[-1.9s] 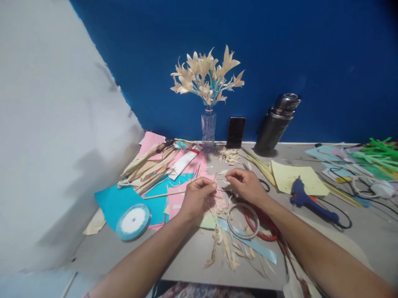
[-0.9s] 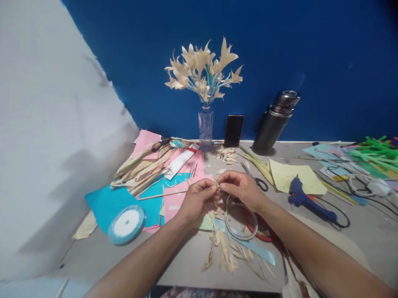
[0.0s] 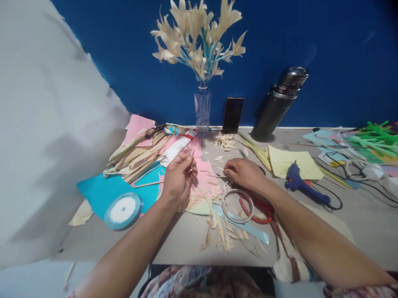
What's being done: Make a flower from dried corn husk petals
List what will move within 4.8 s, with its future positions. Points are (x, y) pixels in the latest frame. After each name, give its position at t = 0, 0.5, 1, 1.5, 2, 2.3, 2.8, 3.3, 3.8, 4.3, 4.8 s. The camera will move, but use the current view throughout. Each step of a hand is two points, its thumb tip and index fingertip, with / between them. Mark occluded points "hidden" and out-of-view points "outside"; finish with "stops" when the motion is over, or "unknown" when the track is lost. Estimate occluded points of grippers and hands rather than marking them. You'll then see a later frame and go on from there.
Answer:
pale corn husk petal: (218, 158) (218, 158) (218, 158) (218, 158) (208, 158) (206, 161) (201, 158) (207, 160) (205, 158) (207, 162) (205, 162)
left hand: (195, 158)/(191, 160) (200, 161)/(196, 164) (198, 161)/(195, 164) (200, 162)/(197, 166) (202, 166)/(200, 166) (202, 166)/(201, 168) (203, 164)/(200, 169) (204, 165)/(198, 166) (208, 165)/(201, 169) stops
right hand: (228, 171)/(226, 174) (231, 158)/(228, 159) (225, 154)/(222, 152) (223, 159)/(221, 155) (217, 155)/(214, 157) (215, 159)/(210, 161) (208, 162)/(207, 159) (207, 159)/(213, 162) (204, 163)/(209, 166) (240, 139)/(239, 141) (236, 139)/(236, 141)

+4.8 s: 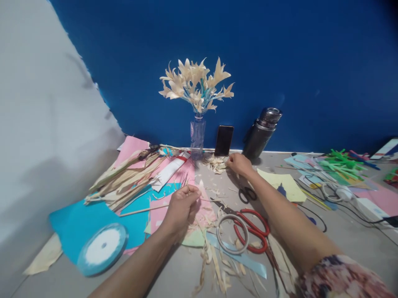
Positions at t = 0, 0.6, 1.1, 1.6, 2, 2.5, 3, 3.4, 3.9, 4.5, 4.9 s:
yellowish corn husk petal: (228, 161) (207, 190) (202, 194) (207, 199) (209, 200) (208, 187) (204, 192) (203, 193) (202, 190) stops
left hand: (203, 191)/(196, 196) (201, 188)/(200, 198) (199, 186)/(192, 193) (200, 188)/(195, 193) (209, 192)/(201, 196) (205, 190)/(198, 196) (211, 195)/(203, 196) (205, 190)/(199, 196) (208, 192)/(200, 197) (209, 194)/(203, 198) (206, 193)/(200, 198)
right hand: (229, 162)/(229, 164) (209, 186)/(209, 187) (204, 192)/(207, 194) (213, 200)/(217, 201) (213, 200)/(215, 198) (212, 192)/(214, 192) (204, 193)/(209, 193) (205, 194)/(208, 197) (204, 194)/(208, 200) (205, 195)/(208, 195) (205, 190)/(211, 196)

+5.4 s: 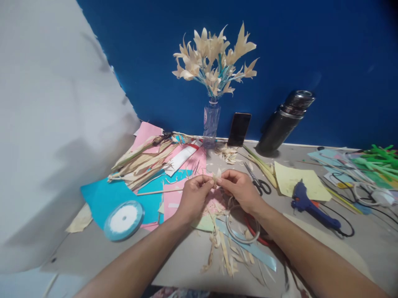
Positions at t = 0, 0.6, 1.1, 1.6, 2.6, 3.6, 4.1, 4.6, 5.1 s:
pale corn husk petal: (219, 174) (217, 174) (216, 174) (214, 173) (216, 172) (211, 170) stops
yellowish corn husk petal: (214, 178) (215, 178) (215, 177) (218, 175) (219, 175) (217, 175) (218, 176) (221, 176) (223, 175)
left hand: (218, 182)/(215, 187) (221, 181)/(217, 186) (219, 182)/(216, 186) (217, 181)/(213, 183) (220, 179)/(212, 182) (216, 177)/(208, 181) (218, 178)/(209, 181) (219, 178)/(210, 184) (218, 179)/(211, 184)

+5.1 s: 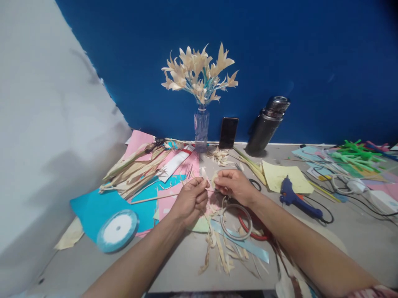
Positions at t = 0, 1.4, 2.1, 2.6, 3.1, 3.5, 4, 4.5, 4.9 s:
pale corn husk petal: (204, 174) (205, 176) (211, 178) (208, 176) (204, 173) (218, 185) (208, 176) (212, 179) (209, 180)
yellowish corn husk petal: (215, 177) (217, 190) (217, 193) (216, 190) (217, 183) (216, 178) (218, 175) (220, 177) (214, 183)
thin wire stem: hidden hidden hidden (214, 197) (213, 189) (214, 189) (214, 188) (218, 187) (215, 189)
left hand: (209, 181)/(204, 187) (210, 181)/(204, 184) (215, 185)/(207, 189) (213, 184)/(205, 185) (210, 181)/(204, 186) (219, 192)/(216, 194) (214, 184)/(207, 188) (216, 188)/(212, 188) (215, 189)/(210, 191)
right hand: (213, 181)/(219, 186) (223, 192)/(222, 189) (225, 195)/(220, 192) (228, 196)/(221, 194) (222, 189)/(222, 190) (218, 186)/(220, 190) (221, 182)/(220, 187) (224, 181)/(226, 190) (219, 188)/(217, 192)

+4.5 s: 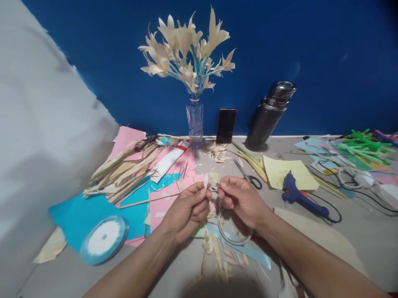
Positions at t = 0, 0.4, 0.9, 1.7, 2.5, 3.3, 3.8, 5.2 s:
small black-handled scissors: (248, 176) (248, 176) (248, 176) (248, 176) (248, 176) (248, 176) (246, 176) (207, 195)
pale corn husk petal: (206, 180) (202, 182) (208, 182) (207, 185) (207, 187) (208, 188) (199, 181) (188, 178)
yellowish corn husk petal: (215, 179) (209, 185) (206, 190) (210, 190) (214, 187) (212, 188) (203, 181) (192, 176)
thin wire stem: (213, 190) (210, 192) hidden hidden hidden hidden (210, 191) (200, 193)
left hand: (210, 192)/(207, 191) (210, 192)/(204, 193) (211, 196)/(206, 194) (214, 196)/(211, 200) (215, 195)/(206, 201) (216, 195)/(209, 205) (207, 189)/(198, 197) (195, 183)/(193, 186)
right hand: (220, 184)/(222, 193) (214, 191)/(213, 194) (212, 191)/(211, 197) (212, 198)/(213, 204) (215, 191)/(219, 196) (213, 191)/(218, 197) (246, 179)/(252, 182) (204, 208)/(217, 211)

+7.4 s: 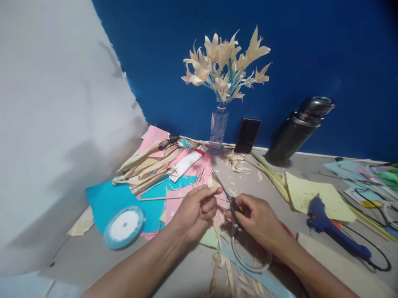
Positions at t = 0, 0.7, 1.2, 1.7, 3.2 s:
small black-handled scissors: (230, 200) (231, 201) (231, 200) (231, 200) (252, 193)
pale corn husk petal: (210, 182) (210, 182) (209, 182) (209, 181) (224, 191)
yellowish corn husk petal: (215, 181) (215, 180) (214, 181) (213, 180) (230, 194)
thin wire stem: (221, 199) (221, 199) (222, 199) (221, 199) (235, 204)
left hand: (217, 189)/(217, 192) (217, 188)/(216, 191) (218, 187)/(218, 191) (219, 186)/(210, 190) (233, 197)/(228, 211)
right hand: (234, 211)/(242, 216) (235, 212)/(243, 217) (237, 210)/(245, 215) (234, 212)/(243, 217) (253, 191)/(254, 194)

